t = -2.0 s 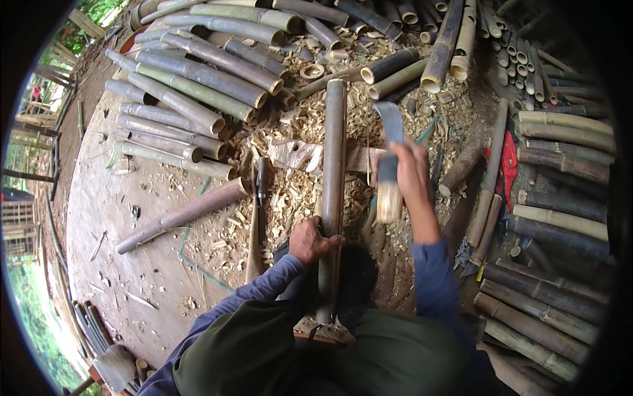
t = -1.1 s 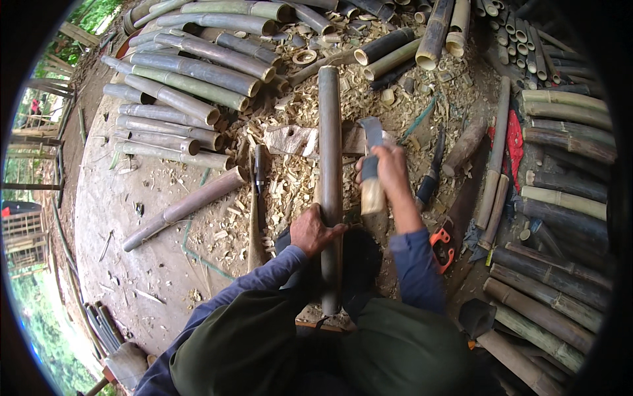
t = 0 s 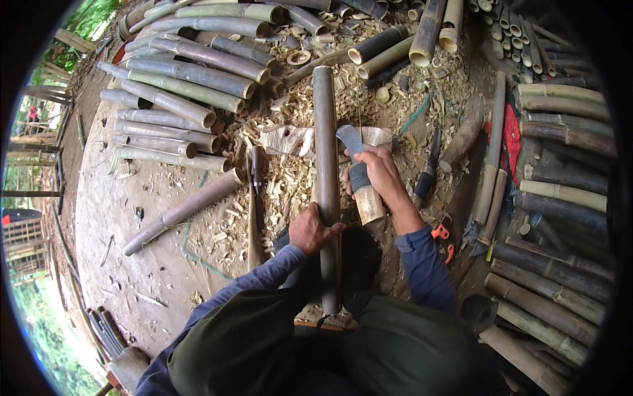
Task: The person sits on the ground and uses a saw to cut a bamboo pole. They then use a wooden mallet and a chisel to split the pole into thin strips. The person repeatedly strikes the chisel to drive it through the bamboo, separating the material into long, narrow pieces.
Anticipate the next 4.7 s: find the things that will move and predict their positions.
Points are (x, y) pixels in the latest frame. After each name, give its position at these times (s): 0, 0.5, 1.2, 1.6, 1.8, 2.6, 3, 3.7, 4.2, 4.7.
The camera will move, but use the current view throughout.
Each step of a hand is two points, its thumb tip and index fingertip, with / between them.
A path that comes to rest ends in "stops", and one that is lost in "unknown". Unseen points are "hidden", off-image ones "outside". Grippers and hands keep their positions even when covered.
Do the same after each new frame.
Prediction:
curved knife with wooden handle: (359, 173) (357, 103) (356, 227) (351, 229) (345, 186) (373, 116) (367, 78) (373, 164) (374, 209) (366, 86)
left hand: (343, 227)/(314, 219) (338, 228)/(322, 219) (335, 223)/(327, 217) (334, 224)/(323, 218) (336, 225)/(324, 220) (343, 226)/(323, 212) (345, 227)/(320, 219) (345, 227)/(321, 220) (343, 227)/(321, 216) (340, 229)/(323, 213)
right hand: (358, 156)/(346, 155) (356, 81)/(348, 87) (356, 226)/(353, 217) (348, 220)/(347, 223) (342, 168)/(347, 179) (366, 99)/(364, 90) (364, 80)/(364, 74) (372, 162)/(369, 156) (377, 206)/(372, 194) (360, 72)/(352, 81)

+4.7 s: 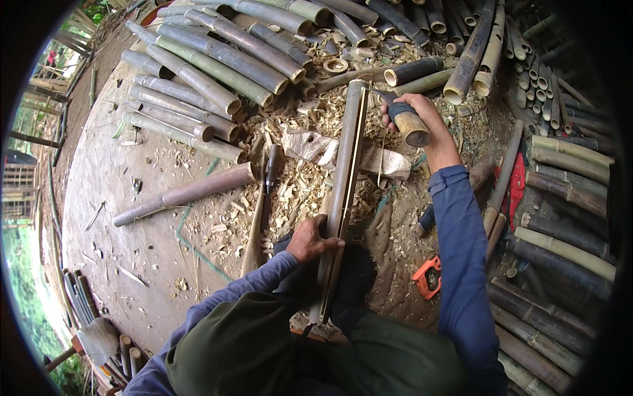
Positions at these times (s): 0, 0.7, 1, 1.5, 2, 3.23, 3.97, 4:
slotted brown bamboo pole: (343, 194) (341, 196) (339, 196) (346, 55) (334, 174) (344, 173) (344, 179) (344, 178)
curved knife with wooden handle: (399, 112) (385, 207) (384, 257) (458, 257) (426, 253) (357, 235) (366, 205) (367, 206)
left hand: (343, 244)/(327, 224) (340, 243)/(328, 225) (345, 241)/(327, 211) (317, 83)/(322, 55) (337, 177)/(350, 174) (344, 229)/(333, 225) (347, 244)/(326, 233) (347, 244)/(326, 234)
right hand: (396, 97)/(386, 104) (384, 191)/(370, 193) (390, 238)/(375, 231) (462, 252)/(466, 232) (438, 244)/(424, 234) (360, 217)/(348, 218) (364, 185)/(353, 192) (365, 186)/(354, 193)

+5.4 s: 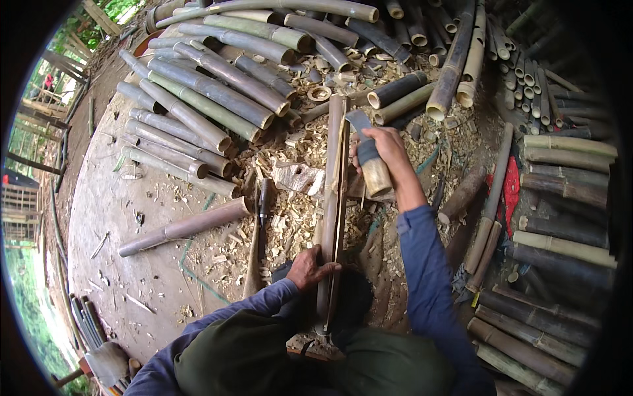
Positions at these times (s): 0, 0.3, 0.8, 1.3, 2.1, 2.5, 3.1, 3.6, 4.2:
curved knife with wooden handle: (367, 150) (365, 131) (361, 271) (349, 283) (350, 262) (354, 238) (350, 246) (347, 236) (340, 223)
left hand: (340, 267)/(321, 255) (338, 262)/(320, 252) (338, 264)/(327, 248) (341, 262)/(322, 244) (341, 260)/(321, 246) (343, 264)/(322, 248) (337, 257)/(326, 237) (341, 250)/(325, 236) (343, 251)/(326, 234)
right hand: (364, 128)/(355, 137) (353, 109)/(349, 118) (353, 279)/(352, 274) (341, 290)/(351, 258) (338, 261)/(345, 249) (345, 234)/(352, 222) (339, 250)/(347, 233) (335, 236)/(346, 223) (333, 217)/(346, 202)

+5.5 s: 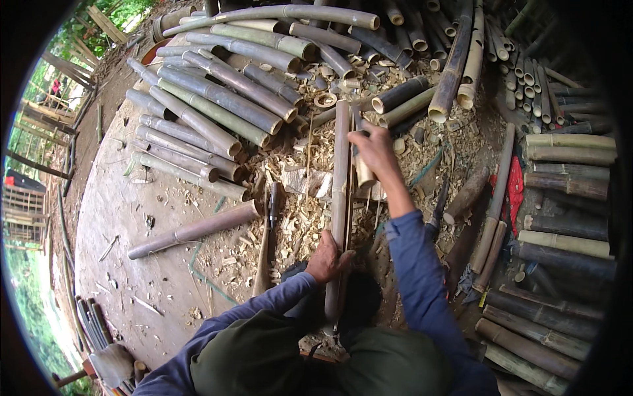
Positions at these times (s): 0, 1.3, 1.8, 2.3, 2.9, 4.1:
curved knife with wooden handle: (361, 145) (357, 222) (364, 185) (374, 215) (374, 236) (360, 222)
right hand: (357, 139)/(357, 138) (354, 211)/(351, 212) (360, 169)/(355, 171) (369, 209)/(364, 208) (363, 241)/(363, 225) (355, 214)/(353, 209)

